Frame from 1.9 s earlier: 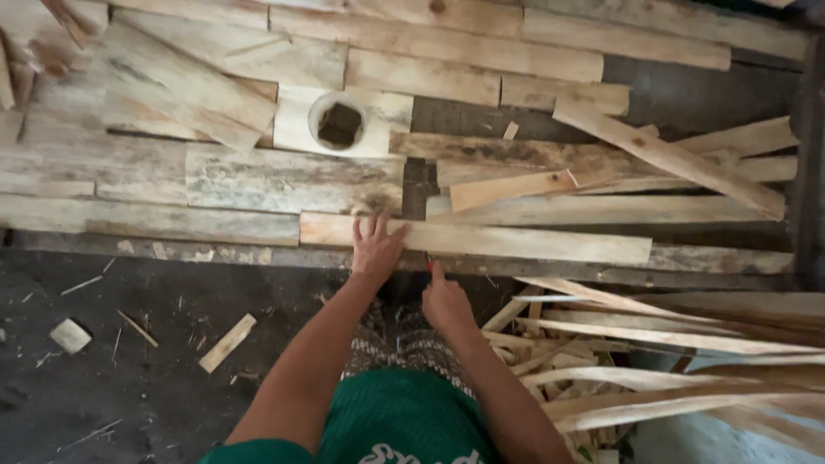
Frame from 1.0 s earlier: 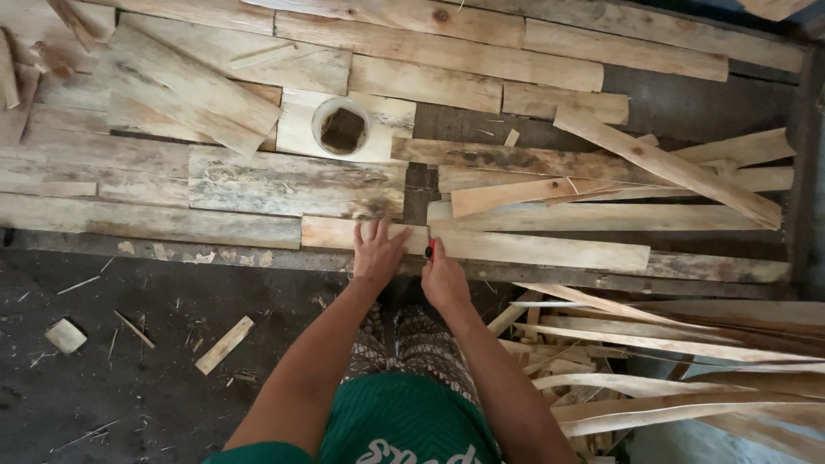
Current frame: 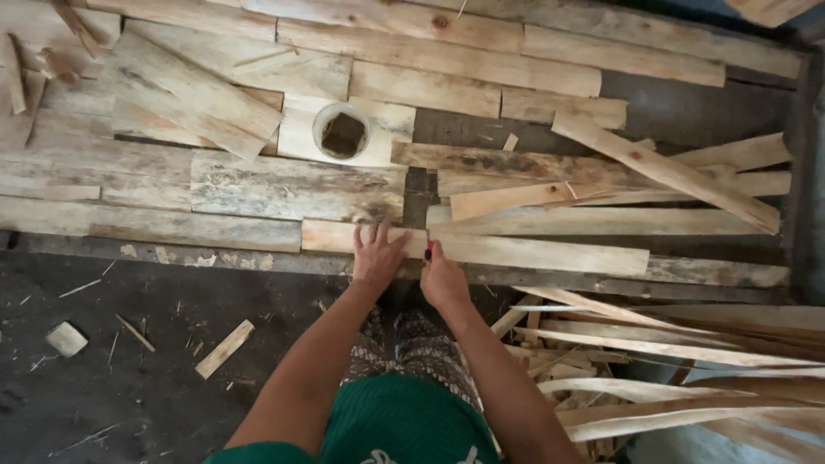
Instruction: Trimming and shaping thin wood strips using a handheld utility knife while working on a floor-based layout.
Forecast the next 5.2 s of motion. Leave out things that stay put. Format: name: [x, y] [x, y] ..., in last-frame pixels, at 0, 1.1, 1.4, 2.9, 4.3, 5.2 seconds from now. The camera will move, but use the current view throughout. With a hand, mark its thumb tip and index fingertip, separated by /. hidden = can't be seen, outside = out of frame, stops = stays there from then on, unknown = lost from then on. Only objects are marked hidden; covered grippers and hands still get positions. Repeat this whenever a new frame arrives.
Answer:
red utility knife: [428, 250] [426, 263] [428, 267] [427, 247] [453, 233] [455, 205]
long pale wood strip: [496, 250] [496, 250] [496, 250] [496, 250] [495, 254] [566, 250]
left hand: [404, 255]/[408, 230] [405, 253]/[407, 229] [404, 253]/[408, 229] [405, 254]/[405, 229] [405, 243]/[396, 228] [433, 223]/[408, 214]
right hand: [426, 265]/[439, 241] [424, 287]/[438, 262] [428, 289]/[439, 268] [427, 263]/[438, 240] [449, 243]/[463, 242] [448, 222]/[465, 218]

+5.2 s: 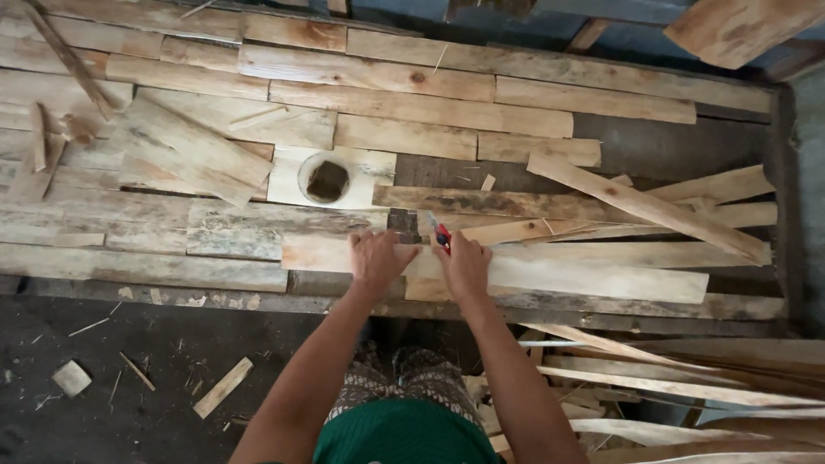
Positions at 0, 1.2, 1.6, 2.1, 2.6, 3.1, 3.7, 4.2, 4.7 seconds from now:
red utility knife: [440, 233] [408, 266] [377, 273] [364, 274] [367, 276] [436, 262] [434, 270] [427, 282] [426, 279]
long pale wood strip: [548, 275] [540, 248] stops
short pale wood strip piece: [346, 254] [384, 260] [348, 274] [355, 274] [356, 272] stops
left hand: [419, 251]/[396, 244] [356, 238]/[349, 235] [309, 266]/[296, 255] [298, 279]/[297, 266] [301, 278]/[296, 266] [325, 277]/[313, 259] [360, 280]/[358, 271] [403, 296]/[407, 278] [401, 298]/[408, 276]
right hand: [433, 250]/[450, 246] [394, 279]/[404, 257] [383, 292]/[381, 263] [368, 290]/[364, 260] [364, 284]/[365, 263] [432, 272]/[442, 259] [427, 279]/[440, 268] [427, 295]/[432, 275] [424, 296]/[432, 273]

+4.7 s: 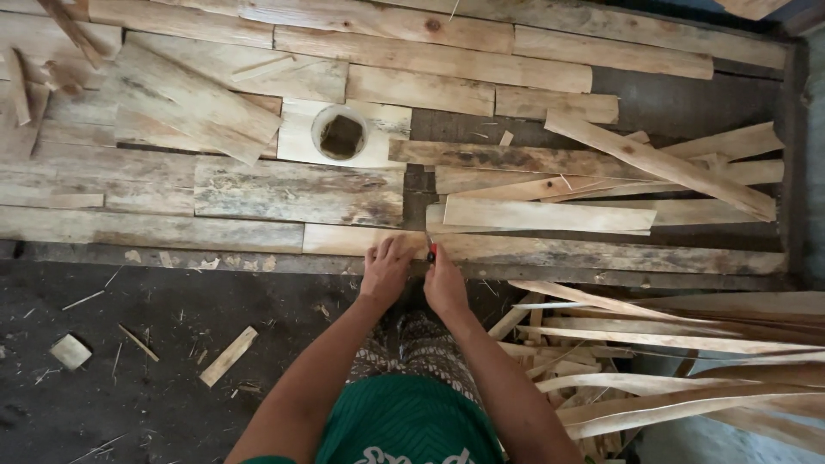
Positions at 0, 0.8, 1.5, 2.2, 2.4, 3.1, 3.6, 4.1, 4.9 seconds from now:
red utility knife: [432, 250] [429, 252] [431, 250] [426, 257] [426, 258] [433, 267] [438, 254] [447, 255] [437, 249]
left hand: [406, 269]/[413, 248] [403, 269]/[413, 247] [403, 270]/[412, 249] [401, 273]/[411, 248] [401, 271]/[412, 246] [403, 270]/[410, 249] [420, 259]/[412, 233] [420, 251]/[407, 229] [411, 252]/[400, 229]
right hand: [430, 267]/[438, 243] [430, 269]/[438, 245] [431, 265]/[442, 241] [428, 277]/[437, 250] [427, 279]/[436, 255] [437, 280]/[443, 250] [440, 269]/[445, 247] [452, 271]/[454, 250] [443, 265]/[443, 241]

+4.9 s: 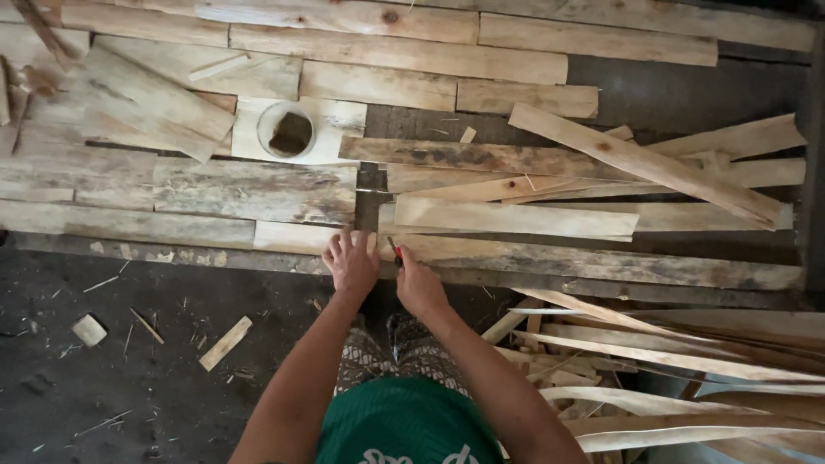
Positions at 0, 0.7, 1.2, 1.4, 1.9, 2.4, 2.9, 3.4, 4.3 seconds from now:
red utility knife: [396, 253] [387, 249] [388, 253] [390, 251] [388, 256] [383, 267] [387, 268] [404, 257] [379, 235]
left hand: [374, 254]/[363, 230] [369, 255]/[372, 227] [369, 254]/[370, 232] [370, 260]/[378, 236] [378, 263]/[383, 234] [379, 263]/[383, 233] [375, 262]/[381, 234] [339, 256]/[334, 230] [319, 246]/[299, 218]
right hand: [400, 269]/[404, 244] [386, 266]/[396, 240] [385, 267]/[396, 242] [389, 270]/[401, 242] [386, 279]/[399, 250] [382, 288]/[395, 251] [388, 288]/[396, 256] [395, 268]/[407, 249] [378, 246]/[387, 237]

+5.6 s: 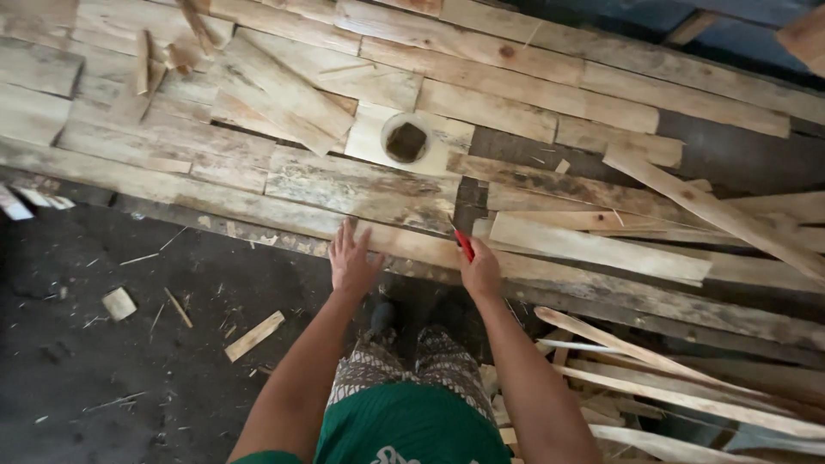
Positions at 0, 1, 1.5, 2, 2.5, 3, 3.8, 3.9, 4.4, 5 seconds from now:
red utility knife: [463, 242] [460, 242] [461, 238] [467, 236] [460, 238] [460, 236] [469, 238] [477, 235] [478, 250] [487, 242]
short pale wood strip piece: [410, 246] [412, 250] [414, 247] [417, 241] [416, 244] [415, 247] [418, 247] [419, 246] [429, 247] [435, 244]
left hand: [383, 254]/[367, 225] [383, 261]/[348, 224] [384, 261]/[358, 223] [384, 261]/[351, 222] [383, 265]/[366, 215] [382, 268]/[375, 218] [384, 263]/[374, 222] stops
right hand: [459, 247]/[466, 238] [456, 252]/[469, 241] [459, 248]/[469, 243] [468, 250]/[471, 244] [467, 249]/[469, 244] [467, 247]/[467, 244] [468, 247]/[473, 243] [470, 245]/[476, 241] [466, 267]/[480, 258] [463, 256]/[484, 253]

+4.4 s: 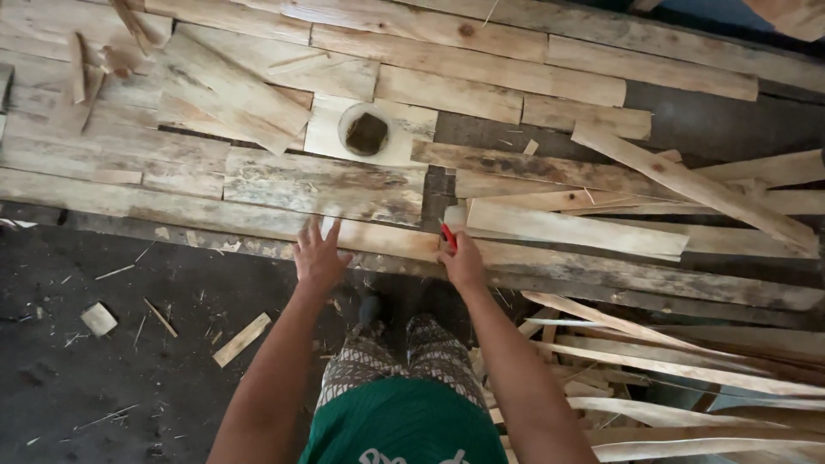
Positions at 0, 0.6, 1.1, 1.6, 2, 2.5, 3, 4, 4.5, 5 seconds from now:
red utility knife: [447, 235] [457, 226] [458, 227] [455, 228] [456, 247] [472, 252] [485, 262] [540, 249] [547, 241] [550, 240]
long pale wood strip: [576, 231] [576, 231] [576, 231] [576, 231] [576, 231] [576, 231] [552, 245] [557, 257] [564, 263] [583, 253]
left hand: [352, 256]/[336, 215] [351, 258]/[335, 219] [351, 256]/[335, 218] [343, 250]/[331, 224] [391, 260]/[393, 241] [396, 258]/[393, 238] [422, 243]/[410, 239] [442, 239]/[439, 235] [440, 208]/[438, 210] [440, 204]/[447, 198]
right hand: [437, 253]/[449, 242] [433, 242]/[455, 237] [434, 238]/[455, 240] [445, 233]/[450, 233] [461, 256]/[464, 245] [469, 257]/[473, 248] [480, 266]/[487, 253] [534, 255]/[543, 247] [537, 246]/[546, 244] [544, 251]/[557, 245]

